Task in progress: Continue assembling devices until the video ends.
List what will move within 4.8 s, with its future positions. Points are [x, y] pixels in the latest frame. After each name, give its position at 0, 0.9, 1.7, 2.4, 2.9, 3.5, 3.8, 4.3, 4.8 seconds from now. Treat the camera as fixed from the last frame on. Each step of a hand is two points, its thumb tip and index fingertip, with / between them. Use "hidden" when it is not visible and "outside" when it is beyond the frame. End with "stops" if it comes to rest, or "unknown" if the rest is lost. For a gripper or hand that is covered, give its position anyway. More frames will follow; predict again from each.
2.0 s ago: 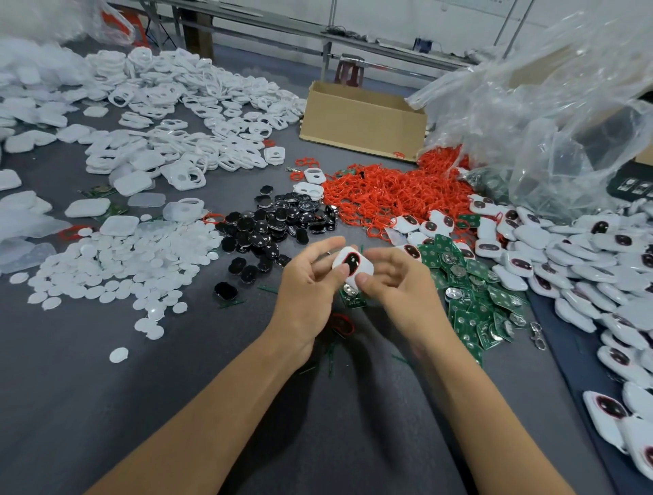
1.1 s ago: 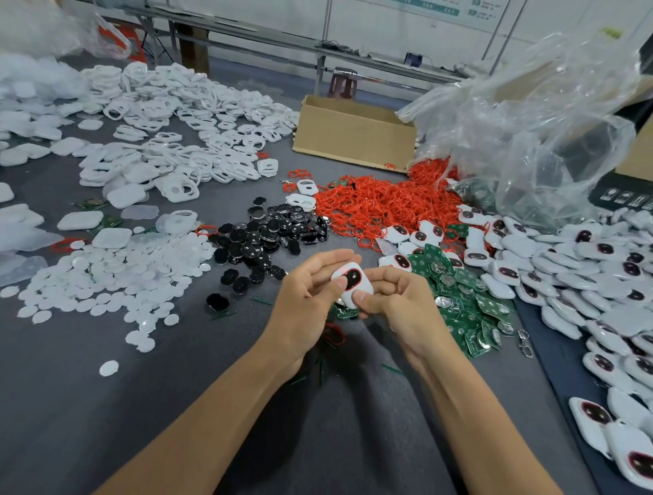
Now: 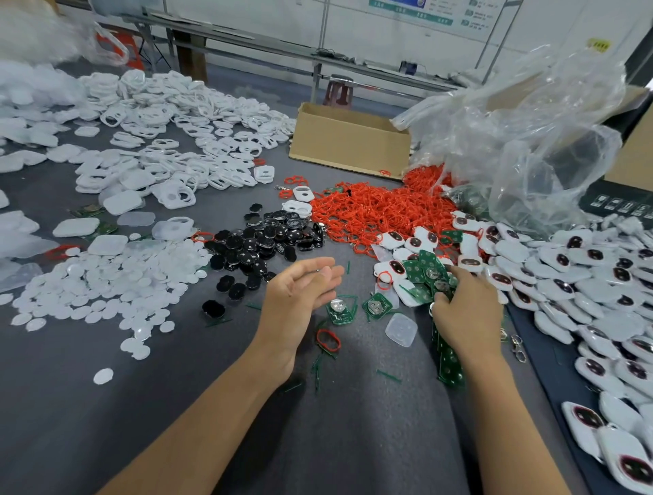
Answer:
white front shell with two openings: hidden hidden [180, 180] [328, 311] [338, 293] [335, 293] [336, 298] [335, 300] [329, 297]
red oval ring: hidden hidden hidden [363, 253] [363, 254] [362, 260] [354, 273] [351, 285] [347, 279]
left hand: [327, 271]/[336, 262] [196, 213]/[206, 199] [181, 166]/[190, 142] [331, 320]/[326, 279] [340, 281]/[328, 261] [341, 280]/[337, 260] [356, 276]/[353, 273] [351, 280]/[353, 283] [340, 275]/[343, 275]
right hand: [445, 297]/[451, 272] [387, 303]/[371, 291] [394, 271]/[383, 261] [373, 238]/[367, 240] [376, 258]/[369, 247] [373, 266]/[365, 261] [362, 272]/[351, 268] [355, 281]/[352, 271] [345, 287]/[345, 271]

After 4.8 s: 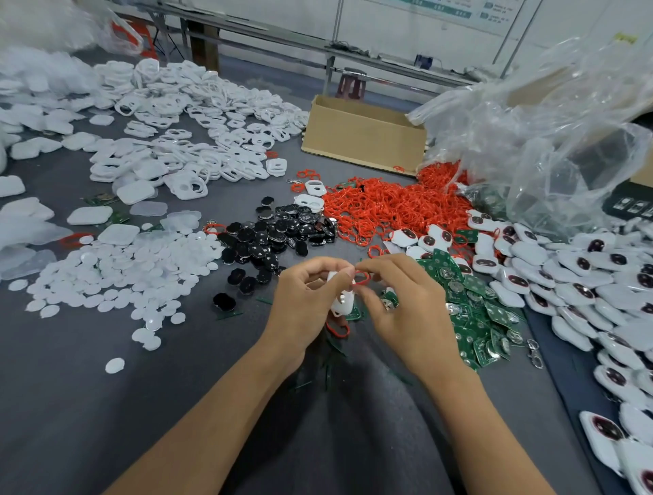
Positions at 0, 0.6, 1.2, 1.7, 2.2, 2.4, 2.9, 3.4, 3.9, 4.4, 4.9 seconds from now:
white front shell with two openings: [342, 294] [354, 286] [352, 291] [349, 292] [358, 286] [354, 285] [370, 318] [371, 305] [350, 282] [362, 287] [360, 289]
red oval ring: [360, 277] [359, 277] [357, 280] [351, 279] [360, 276] [355, 274] [364, 288] [374, 302] [351, 275] [363, 280] [361, 283]
black oval lens: hidden hidden hidden hidden hidden hidden hidden [297, 249] [387, 267] [363, 280] [361, 283]
left hand: [353, 272]/[356, 272] [352, 287]/[365, 272] [350, 276]/[366, 277] [347, 275]/[361, 275] [352, 275]/[365, 272] [346, 273]/[362, 271] [354, 300]/[361, 316] [361, 285]/[368, 290] [347, 276]/[360, 272] [357, 280]/[365, 273] [358, 285]/[363, 277]
right hand: [358, 284]/[359, 268] [360, 286]/[362, 265] [357, 293]/[364, 275] [357, 288]/[359, 281] [365, 273]/[348, 277] [361, 270]/[346, 274] [287, 263]/[284, 257] [311, 248]/[288, 241] [392, 269]/[394, 261] [367, 286]/[370, 276] [365, 289]/[361, 278]

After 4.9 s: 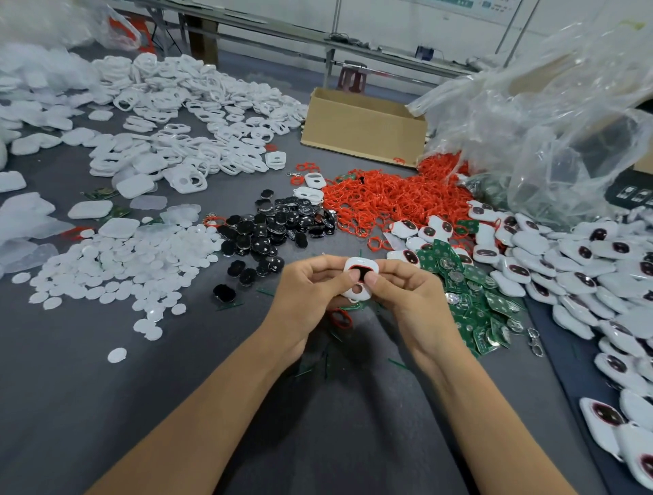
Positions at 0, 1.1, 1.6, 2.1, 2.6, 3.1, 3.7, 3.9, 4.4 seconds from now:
black oval lens: [360, 272] hidden hidden [340, 276] [343, 280] [345, 285] [339, 279] stops
small white round button: hidden hidden hidden [352, 255] [357, 280] [359, 288] [355, 279] stops
right hand: [364, 278]/[360, 268] [256, 241]/[239, 238] [226, 248]/[212, 248] [352, 254]/[347, 249] [357, 279]/[355, 273] [356, 289]/[366, 281] [362, 271]/[362, 255] [447, 266]/[424, 252] [419, 298]/[413, 291]

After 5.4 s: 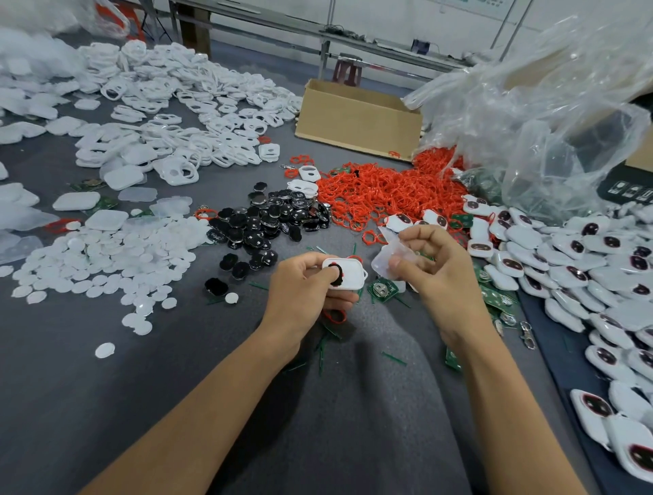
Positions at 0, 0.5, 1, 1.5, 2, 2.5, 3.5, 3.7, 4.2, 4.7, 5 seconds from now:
white front shell with two openings: [345, 274] [357, 282] [357, 283] [358, 284] [357, 284] [353, 277] [340, 275] [338, 273] [344, 273] stops
black oval lens: [336, 274] [347, 280] [348, 280] [349, 282] [350, 282] [344, 277] [330, 275] [329, 274] [333, 273] stops
translucent square membrane: [390, 261] [361, 275] [355, 280] [355, 282] [356, 283] [353, 277] [341, 275] [339, 273] [343, 273] stops
green circuit board with coin battery: hidden hidden hidden hidden hidden hidden hidden hidden [442, 284] [398, 263] [395, 254]
left hand: [335, 271]/[348, 267] [340, 264]/[362, 275] [338, 259]/[362, 274] [342, 261]/[363, 276] [345, 259]/[364, 277] [338, 259]/[357, 271] [327, 270]/[342, 272] [328, 269]/[340, 271] [325, 248]/[348, 266] [336, 271]/[351, 270] [339, 275]/[352, 270]
right hand: [388, 261]/[398, 238] [365, 270]/[368, 259] [362, 271]/[358, 265] [361, 271]/[358, 266] [356, 273]/[354, 267] [364, 260]/[355, 259] [462, 286]/[454, 252] [436, 293]/[449, 270] [438, 298]/[431, 270] [401, 265]/[403, 242] [395, 262]/[396, 254]

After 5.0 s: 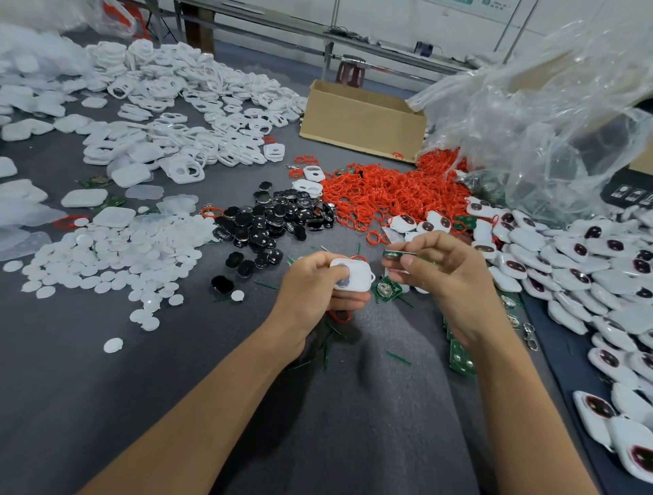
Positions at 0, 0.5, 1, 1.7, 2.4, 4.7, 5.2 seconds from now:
white front shell with two openings: [351, 275] [341, 267] [342, 268] [359, 284] [360, 284] hidden hidden
green circuit board with coin battery: [401, 254] [377, 311] [378, 313] [363, 281] [362, 283] hidden hidden
white solid back cover: [85, 198] [85, 198] [85, 198] [85, 198] [85, 198] [65, 194] [82, 150]
left hand: [344, 275]/[358, 269] [335, 268]/[347, 262] [335, 265]/[347, 262] [344, 261]/[371, 273] [347, 266]/[372, 274] unknown
right hand: [400, 262]/[402, 254] [380, 321]/[360, 292] [385, 322]/[382, 310] [371, 291]/[369, 275] [371, 290]/[368, 277] [92, 203]/[87, 192] [79, 168]/[84, 130]

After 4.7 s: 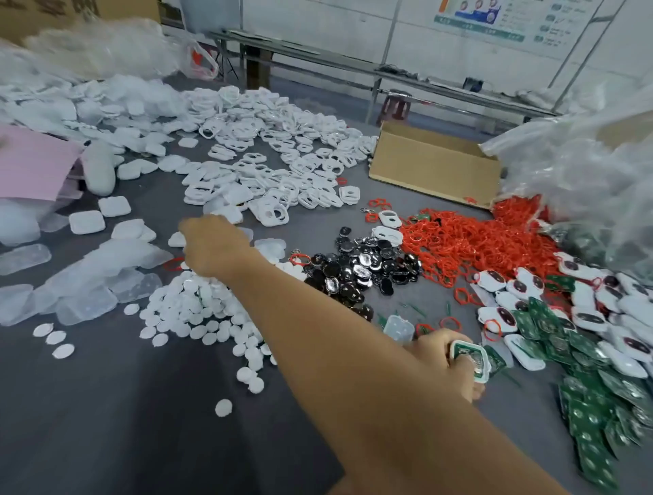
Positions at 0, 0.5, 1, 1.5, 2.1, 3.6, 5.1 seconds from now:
white front shell with two openings: hidden hidden [458, 354] [461, 350] [463, 350] [462, 355] [475, 347]
white solid back cover: [181, 240] [228, 216] [532, 325] [532, 344] [510, 338] [478, 355] [492, 349]
right hand: [195, 245]/[190, 233] [211, 225]/[214, 187] [510, 308]/[494, 285] [527, 323]/[534, 329] [518, 321]/[496, 331] [480, 341]/[465, 340] [472, 348]/[486, 337]

